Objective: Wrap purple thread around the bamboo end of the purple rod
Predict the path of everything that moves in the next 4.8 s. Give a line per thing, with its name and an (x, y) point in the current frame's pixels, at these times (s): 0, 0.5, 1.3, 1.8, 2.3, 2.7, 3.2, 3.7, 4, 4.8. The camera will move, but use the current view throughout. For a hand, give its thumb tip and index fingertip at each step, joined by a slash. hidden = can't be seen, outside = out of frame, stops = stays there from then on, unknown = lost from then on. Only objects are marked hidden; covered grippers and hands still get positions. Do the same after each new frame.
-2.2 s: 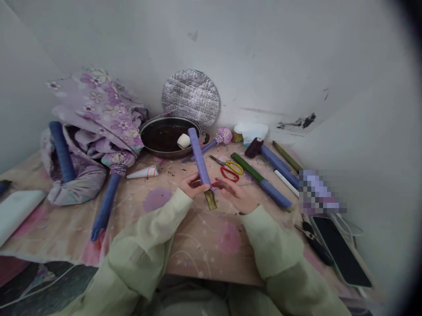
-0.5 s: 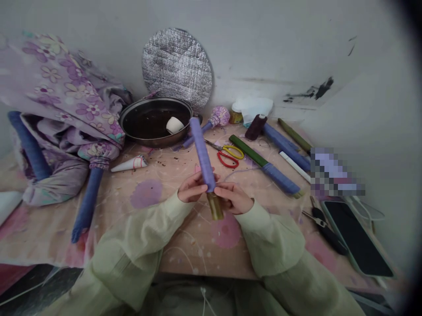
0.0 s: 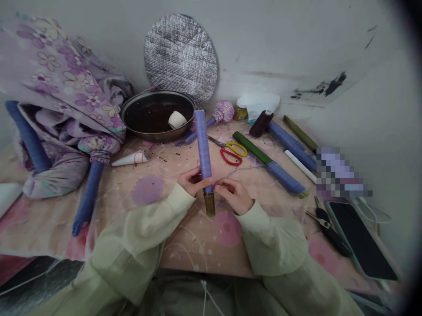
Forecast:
left hand: (216, 180)/(212, 169) (215, 181)/(209, 168) (210, 178)/(210, 164) (208, 181)/(211, 163) (206, 180)/(213, 167) (214, 178)/(203, 166) (212, 175)/(200, 164) (208, 172)/(205, 164) (205, 172)/(207, 161) (203, 171)/(211, 164)

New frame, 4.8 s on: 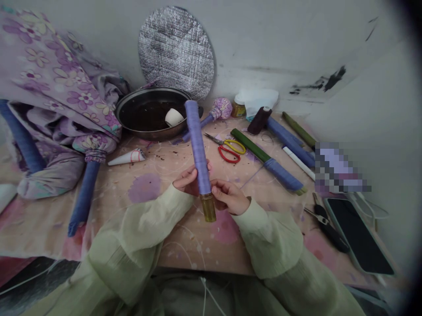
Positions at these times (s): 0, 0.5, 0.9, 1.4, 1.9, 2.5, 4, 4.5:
left hand: (199, 169)/(207, 162) (198, 172)/(209, 162) (210, 177)/(204, 164) (208, 175)/(200, 158) (205, 173)/(201, 159) (205, 176)/(208, 161) (209, 177)/(201, 159) (209, 178)/(199, 157)
right hand: (211, 189)/(207, 191) (211, 193)/(203, 201) (205, 190)/(206, 192) (214, 189)/(216, 192) stops

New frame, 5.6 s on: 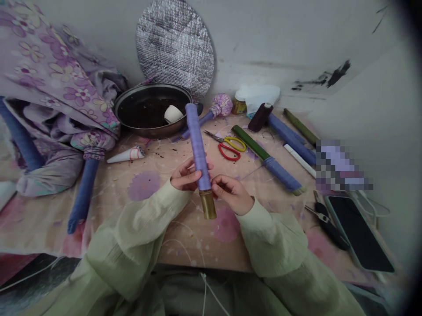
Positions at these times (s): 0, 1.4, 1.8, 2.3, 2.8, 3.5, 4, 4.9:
green bamboo strip half wound with purple thread: (267, 159) (264, 161) (265, 162) (265, 161) (265, 162) (263, 162) (262, 163) (260, 164)

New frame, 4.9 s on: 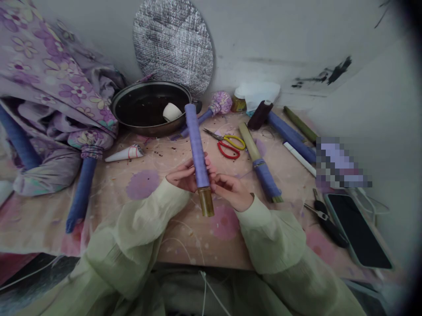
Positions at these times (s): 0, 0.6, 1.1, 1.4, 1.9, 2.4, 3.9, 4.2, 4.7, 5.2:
green bamboo strip half wound with purple thread: (259, 162) (260, 164) (259, 165) (259, 165) (259, 165) (258, 165) (254, 166) stops
left hand: (198, 170)/(206, 156) (197, 173)/(206, 158) (207, 171)/(196, 158) (205, 170)/(202, 161) (199, 170)/(205, 159) (203, 167)/(192, 163) (197, 160)/(203, 157) (204, 168)/(192, 160) (200, 164)/(195, 160) (197, 161)/(198, 157)
right hand: (211, 186)/(212, 189) (207, 191)/(211, 191) (203, 190)/(210, 191) (206, 189)/(210, 190) (206, 190)/(209, 191) (204, 192)/(206, 194) (206, 192)/(206, 194) (204, 193)/(205, 195) (206, 190)/(207, 193) (207, 190)/(207, 192)

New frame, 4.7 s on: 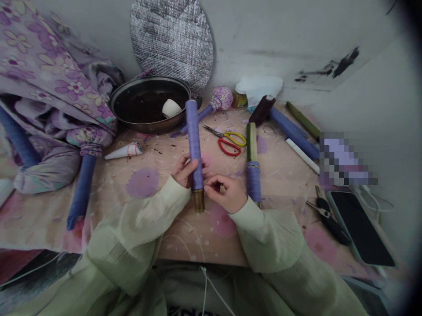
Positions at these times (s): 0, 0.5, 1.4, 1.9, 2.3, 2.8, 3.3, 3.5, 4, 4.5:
bamboo rod wrapped in purple thread: (196, 156) (195, 153) (190, 159) (191, 154) (192, 154) (190, 157) (186, 156) (186, 154) (186, 149) (188, 147)
left hand: (200, 161)/(195, 157) (197, 158)/(198, 154) (200, 161)/(187, 158) (194, 159)/(193, 157) (193, 156)/(199, 151) (188, 155)/(196, 152) (191, 155)/(188, 155) (191, 155)/(189, 155) (187, 150)/(194, 148) (188, 151)/(197, 148)

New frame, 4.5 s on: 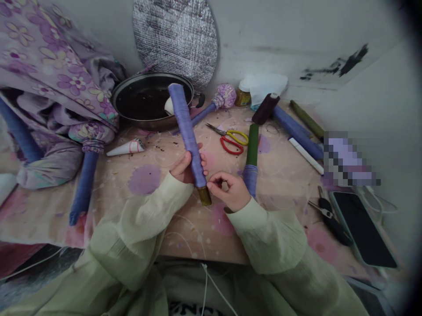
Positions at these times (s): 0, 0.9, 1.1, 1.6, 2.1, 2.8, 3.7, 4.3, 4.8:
bamboo rod wrapped in purple thread: (191, 145) (187, 155) (186, 149) (188, 146) (187, 152) (187, 146) (187, 142) (182, 151) (185, 150)
green bamboo strip half wound with purple thread: (251, 166) (251, 167) (251, 168) (251, 168) (252, 171) (257, 176) (258, 177) stops
left hand: (191, 149)/(199, 146) (194, 152)/(190, 152) (190, 152)/(191, 148) (188, 147)/(198, 143) (186, 148)/(198, 142) (189, 149)/(194, 144) (187, 145)/(198, 142) (188, 147)/(196, 147) (188, 150)/(192, 150)

